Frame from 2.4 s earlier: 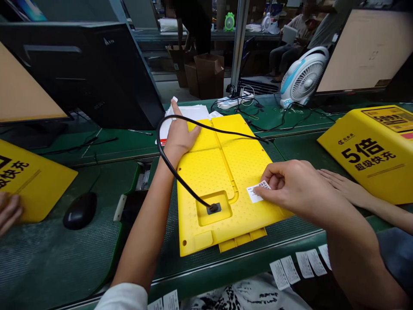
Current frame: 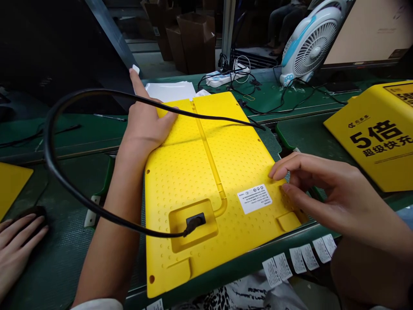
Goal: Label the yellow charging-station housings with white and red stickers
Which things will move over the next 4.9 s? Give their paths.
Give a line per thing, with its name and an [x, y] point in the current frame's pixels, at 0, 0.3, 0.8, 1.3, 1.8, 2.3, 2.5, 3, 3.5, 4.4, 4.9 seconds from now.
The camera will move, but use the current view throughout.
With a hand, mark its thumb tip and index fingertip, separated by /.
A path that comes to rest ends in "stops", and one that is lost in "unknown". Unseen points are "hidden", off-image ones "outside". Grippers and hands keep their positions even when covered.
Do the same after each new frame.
yellow charging-station housing with black cable: [210, 183] [210, 188] [209, 189] [211, 189] [214, 185] [218, 183] stops
right hand: [284, 187]/[277, 183] [280, 192]/[277, 189] [271, 197]/[275, 188] [281, 191]/[277, 195] [277, 189]/[273, 195] [279, 189]/[276, 200] [279, 187]/[277, 201] [287, 185]/[285, 197] [282, 186]/[279, 194] [280, 190]/[275, 189] [272, 200]/[271, 193]

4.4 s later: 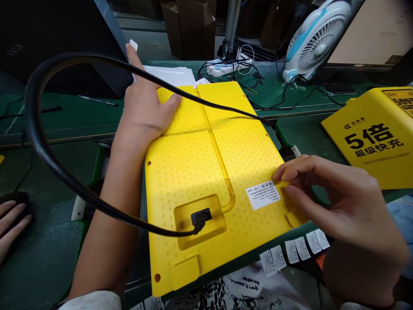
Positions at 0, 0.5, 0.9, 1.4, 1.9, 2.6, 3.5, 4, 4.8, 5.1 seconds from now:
left hand: [174, 99]/[125, 43] [176, 100]/[126, 43] [177, 100]/[127, 42] [174, 103]/[125, 43] [174, 106]/[127, 44] [174, 107]/[127, 45] [179, 102]/[130, 45] [176, 101]/[128, 44] [180, 98]/[128, 42] [183, 96]/[127, 40]
right hand: [289, 186]/[285, 185] [282, 195]/[282, 188] [285, 189]/[285, 189] [288, 187]/[283, 191] [286, 188]/[279, 194] [286, 186]/[281, 191] [286, 188]/[279, 196] [287, 184]/[282, 185] [286, 186]/[278, 196] [283, 182]/[272, 186]

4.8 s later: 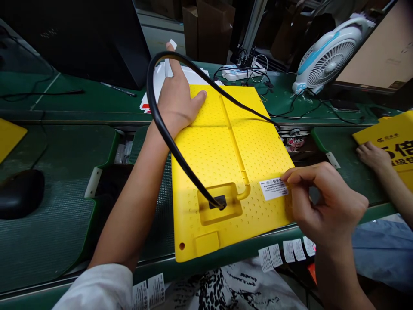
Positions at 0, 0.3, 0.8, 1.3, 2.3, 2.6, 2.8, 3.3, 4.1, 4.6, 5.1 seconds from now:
left hand: [206, 95]/[170, 41] [209, 93]/[169, 40] [207, 95]/[171, 40] [207, 94]/[170, 39] [199, 96]/[166, 44] [197, 97]/[168, 44] [196, 97]/[167, 43] [198, 96]/[167, 44] stops
right hand: [296, 180]/[289, 188] [294, 177]/[283, 180] [299, 178]/[292, 182] [300, 181]/[290, 187] [303, 182]/[293, 186] [301, 181]/[289, 183] [299, 180]/[290, 183] [303, 183]/[294, 183] [302, 184]/[294, 179] [305, 187]/[293, 186] [302, 184]/[292, 178]

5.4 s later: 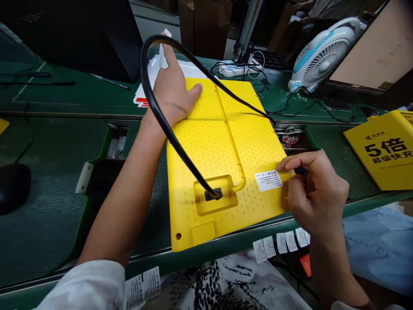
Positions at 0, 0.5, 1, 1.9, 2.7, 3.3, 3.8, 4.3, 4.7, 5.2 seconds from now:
right hand: [296, 178]/[287, 172] [291, 178]/[281, 175] [297, 177]/[288, 171] [295, 173]/[286, 168] [291, 173]/[286, 167] [289, 174]/[280, 169] [292, 175]/[285, 172] [291, 175]/[286, 174] [292, 175]/[286, 176] [291, 170]/[284, 165]

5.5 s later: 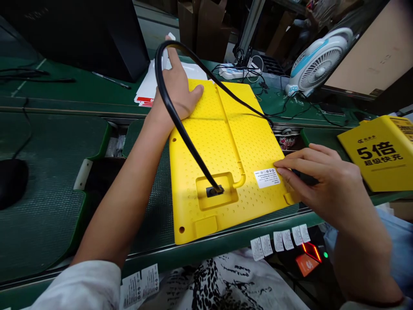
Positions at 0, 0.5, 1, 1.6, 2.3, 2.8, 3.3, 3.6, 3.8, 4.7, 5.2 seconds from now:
right hand: [284, 168]/[277, 169] [284, 172]/[277, 173] [282, 166]/[279, 176] [278, 168]/[280, 176] [281, 172]/[277, 175] [284, 169]/[279, 172] [279, 167]/[281, 177] [284, 167]/[282, 176] [280, 168]/[283, 179] [287, 174]/[275, 178] [285, 170]/[278, 171]

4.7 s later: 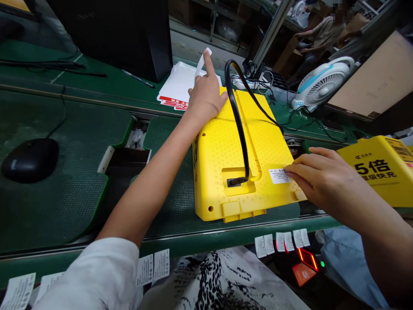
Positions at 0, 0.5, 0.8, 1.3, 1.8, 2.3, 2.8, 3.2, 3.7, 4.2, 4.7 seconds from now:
yellow charging-station housing with black cable: [246, 156] [246, 155] [247, 156] [247, 157] [246, 157] [245, 157] [245, 157] [244, 158] [240, 167] [242, 167] [302, 206]
white printed label: [279, 176] [280, 175] [279, 176] [280, 176] [279, 176] [279, 176] [280, 176] [277, 177] [272, 178] [271, 180] [334, 221]
small white sticker: [208, 51] [208, 52] [209, 51] [208, 52] [207, 52] [208, 52] [208, 51] [208, 52] [209, 49] [210, 49] outside
left hand: [228, 95]/[206, 51] [228, 95]/[206, 50] [229, 95]/[207, 51] [228, 95]/[212, 49] [225, 96]/[209, 52] [227, 94]/[206, 51] [222, 96]/[205, 51] [220, 95]/[206, 53] [222, 95]/[204, 43] [222, 95]/[200, 40] [193, 71]/outside
right hand: [297, 173]/[285, 177] [295, 168]/[289, 170] [288, 167]/[288, 174] [290, 166]/[296, 177] [289, 169]/[294, 176] [294, 167]/[287, 167] [288, 168]/[289, 174] [283, 175]/[292, 180] [281, 175]/[287, 182] [284, 177]/[289, 184] [348, 226]/[356, 220]

